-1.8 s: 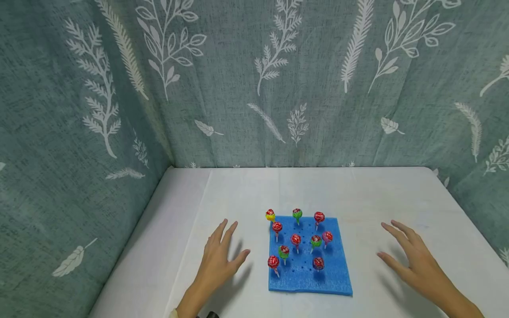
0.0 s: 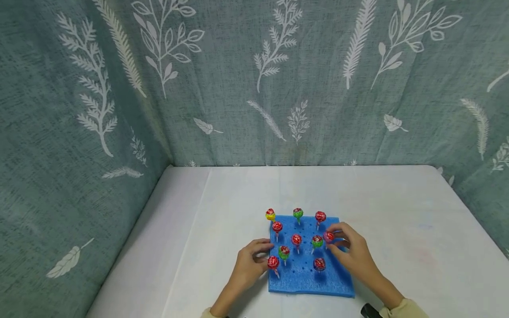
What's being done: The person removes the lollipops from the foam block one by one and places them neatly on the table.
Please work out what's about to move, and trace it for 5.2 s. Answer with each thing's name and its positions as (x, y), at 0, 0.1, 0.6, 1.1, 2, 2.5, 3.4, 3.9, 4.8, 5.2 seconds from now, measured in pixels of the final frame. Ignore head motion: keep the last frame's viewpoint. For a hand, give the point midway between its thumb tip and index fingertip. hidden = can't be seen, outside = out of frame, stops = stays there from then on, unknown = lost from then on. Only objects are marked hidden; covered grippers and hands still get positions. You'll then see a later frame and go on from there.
pink lollipop: (329, 237) (329, 237) (332, 233) (340, 223) (350, 208) (347, 201) (342, 199) stops
right hand: (319, 236) (319, 236) (323, 232) (332, 223) (341, 208) (338, 201) (333, 199) stops

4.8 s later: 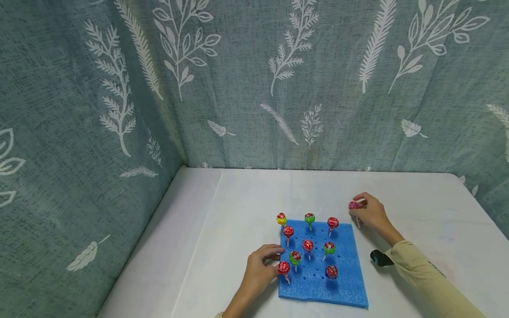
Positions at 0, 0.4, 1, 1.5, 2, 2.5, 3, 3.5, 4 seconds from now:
right hand: (344, 204) (345, 201) (348, 200) (344, 202) (338, 206) (329, 213) (322, 221) stops

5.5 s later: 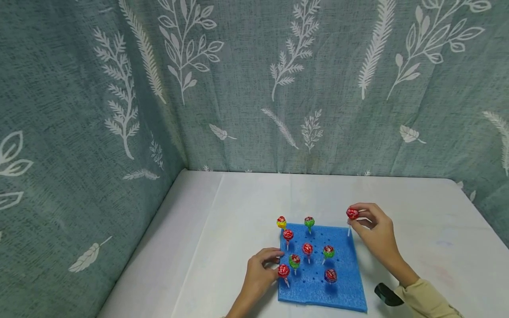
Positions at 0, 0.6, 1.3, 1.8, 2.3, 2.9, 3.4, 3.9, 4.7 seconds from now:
red lollipop: (352, 213) (361, 208) (368, 207) (370, 207) (370, 207) (368, 207) stops
right hand: (343, 213) (351, 207) (358, 206) (360, 205) (361, 205) (359, 205) (357, 208) stops

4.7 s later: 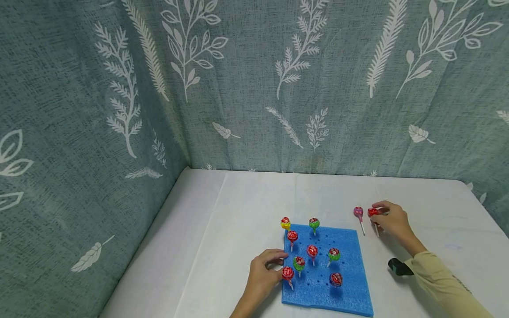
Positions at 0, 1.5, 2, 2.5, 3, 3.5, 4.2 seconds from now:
right hand: (364, 212) (361, 213) (354, 218) (347, 225) (340, 230) (334, 238) (324, 253)

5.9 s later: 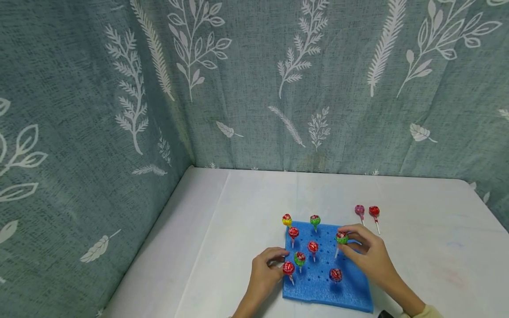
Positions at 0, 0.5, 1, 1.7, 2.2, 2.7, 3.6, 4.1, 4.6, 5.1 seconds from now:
green lollipop: (342, 238) (353, 230) (367, 221) (383, 217) (390, 214) (392, 213) (391, 209) stops
right hand: (331, 237) (342, 228) (357, 220) (372, 215) (379, 213) (381, 210) stops

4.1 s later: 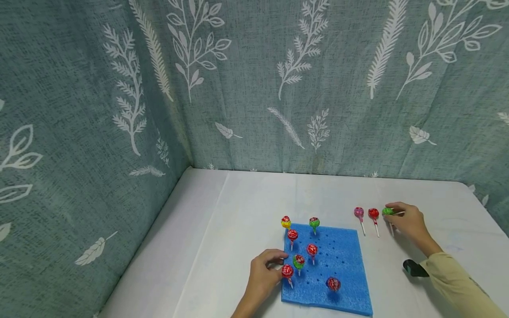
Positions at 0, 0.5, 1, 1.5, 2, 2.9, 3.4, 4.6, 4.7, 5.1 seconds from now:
right hand: (378, 211) (378, 211) (380, 209) (378, 205) (376, 206) (362, 215) (354, 224) (337, 253) (336, 256) (330, 261)

